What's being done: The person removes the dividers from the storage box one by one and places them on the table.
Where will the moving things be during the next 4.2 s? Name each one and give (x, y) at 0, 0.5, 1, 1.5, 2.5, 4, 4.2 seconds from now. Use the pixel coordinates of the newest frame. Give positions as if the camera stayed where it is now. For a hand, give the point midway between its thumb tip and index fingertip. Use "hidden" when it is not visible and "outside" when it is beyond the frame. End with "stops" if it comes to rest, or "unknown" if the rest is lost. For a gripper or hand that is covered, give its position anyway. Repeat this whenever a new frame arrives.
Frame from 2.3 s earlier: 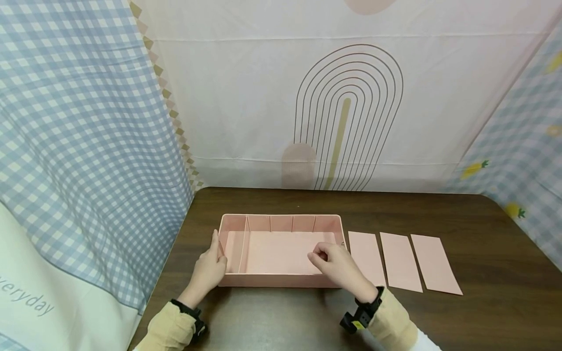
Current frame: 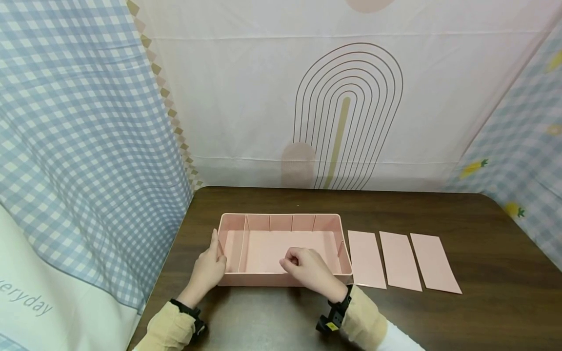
right hand: (286, 265) (281, 266) (276, 266) (274, 264) (264, 263) (252, 262) (251, 261)

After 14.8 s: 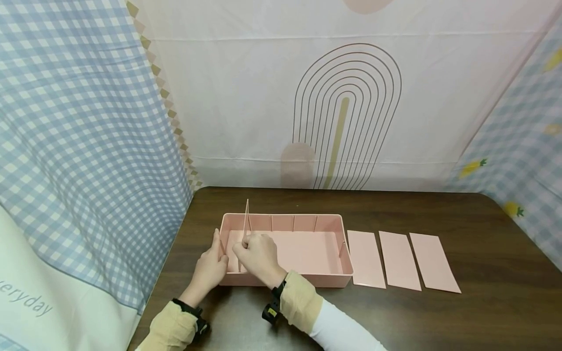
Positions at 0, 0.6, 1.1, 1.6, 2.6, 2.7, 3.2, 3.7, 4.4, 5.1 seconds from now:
pink plastic divider: (244, 233) (243, 231) (246, 231) (248, 231) (255, 229) (255, 229) (260, 228) (263, 228) (268, 230) (273, 230)
right hand: (248, 251) (249, 249) (251, 247) (258, 247) (266, 245) (267, 245) (272, 245) (276, 245) (282, 247) (286, 247)

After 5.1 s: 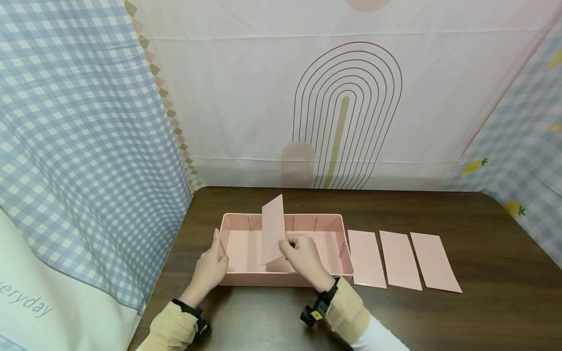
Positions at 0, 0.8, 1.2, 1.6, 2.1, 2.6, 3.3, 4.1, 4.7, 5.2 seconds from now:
pink plastic divider: (273, 230) (278, 229) (283, 229) (287, 226) (291, 224) (295, 221) (304, 221) (317, 218) (325, 220) (333, 218)
right hand: (287, 248) (294, 247) (298, 247) (303, 246) (310, 243) (314, 241) (322, 239) (335, 237) (341, 238) (350, 237)

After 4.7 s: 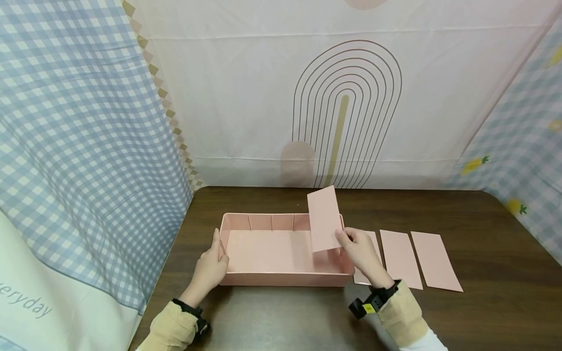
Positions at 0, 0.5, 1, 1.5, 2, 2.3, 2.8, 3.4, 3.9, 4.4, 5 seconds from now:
pink plastic divider: (325, 219) (334, 218) (342, 219) (352, 221) (357, 218) (361, 217) (369, 217) (379, 219) (386, 220) (391, 219) (400, 220)
right hand: (342, 238) (350, 237) (360, 237) (367, 238) (373, 237) (378, 237) (385, 236) (394, 237) (401, 237) (409, 236) (419, 236)

